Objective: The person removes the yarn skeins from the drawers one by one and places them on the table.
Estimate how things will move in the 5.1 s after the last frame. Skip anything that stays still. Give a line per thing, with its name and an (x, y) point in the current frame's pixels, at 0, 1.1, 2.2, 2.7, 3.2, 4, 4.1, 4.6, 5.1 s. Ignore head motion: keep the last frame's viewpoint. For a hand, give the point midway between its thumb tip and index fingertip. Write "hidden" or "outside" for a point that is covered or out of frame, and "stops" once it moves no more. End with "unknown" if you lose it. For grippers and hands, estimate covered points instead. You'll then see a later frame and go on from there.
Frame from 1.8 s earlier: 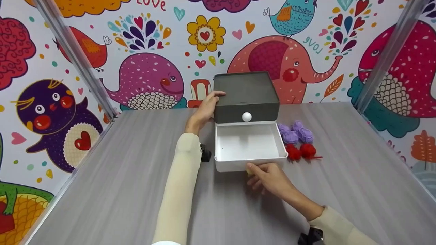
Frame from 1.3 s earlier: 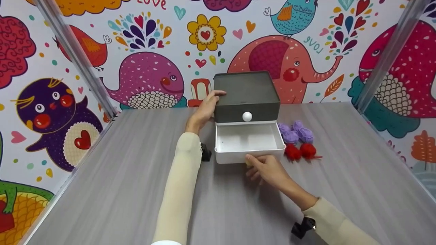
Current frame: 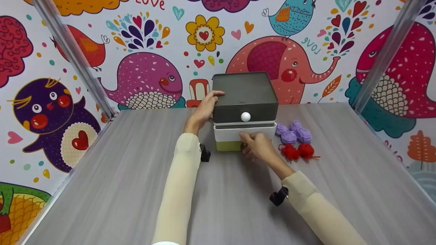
right hand: (241, 143) (240, 139) (246, 153) (242, 152) (240, 152) (240, 159) (241, 160) (242, 165) (242, 172)

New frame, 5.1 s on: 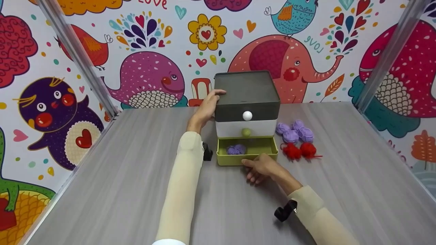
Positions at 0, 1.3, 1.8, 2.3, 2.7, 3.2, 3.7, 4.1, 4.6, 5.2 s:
green drawer with dark knob: (247, 151) (249, 159) (249, 164) stops
small round purple yarn skein: (236, 150) (236, 150) (236, 150) (236, 150) (236, 150) (236, 150) (237, 172) (236, 172) (236, 172) (237, 168)
right hand: (244, 171) (248, 190) (249, 200) (249, 198) (250, 189) (241, 173) (237, 171) (236, 174) (238, 175) (240, 169)

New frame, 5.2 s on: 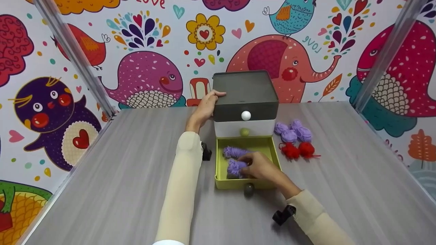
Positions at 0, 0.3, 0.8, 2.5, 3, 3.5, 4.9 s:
small round purple yarn skein: (237, 167) (242, 160) (259, 145) (312, 121) (320, 131) (321, 134) (323, 134)
right hand: (239, 169) (245, 162) (263, 148) (317, 125) (325, 135) (327, 136) (292, 128)

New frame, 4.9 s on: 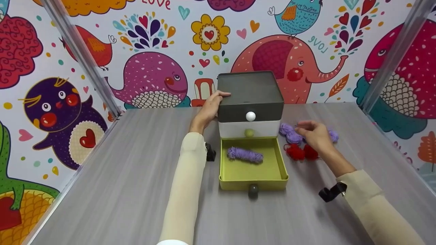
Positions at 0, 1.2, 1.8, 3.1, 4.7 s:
long purple yarn skein: (245, 155) (245, 155) (245, 155) (244, 154) (301, 137)
right hand: (297, 129) (258, 149) (254, 156) (255, 160) (315, 141)

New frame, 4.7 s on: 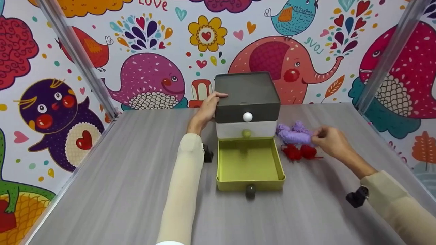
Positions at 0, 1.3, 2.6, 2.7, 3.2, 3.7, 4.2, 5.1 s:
long purple yarn skein: (297, 137) (348, 132) (346, 138) stops
right hand: (312, 142) (361, 142) (365, 129) (366, 125) (340, 121) (307, 134) (284, 148) (262, 175)

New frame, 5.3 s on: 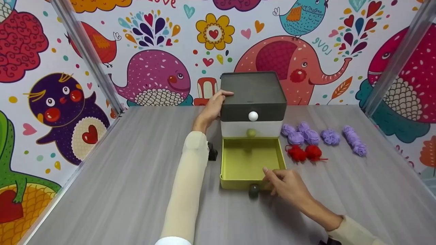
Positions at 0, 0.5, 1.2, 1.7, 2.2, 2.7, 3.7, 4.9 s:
green drawer with dark knob: (253, 164) (253, 164) (253, 164) (253, 161) (253, 157) (251, 153) (251, 147) hidden
right hand: (263, 179) (258, 192) (255, 196) (253, 191) (253, 181) (249, 173) (251, 159) unknown

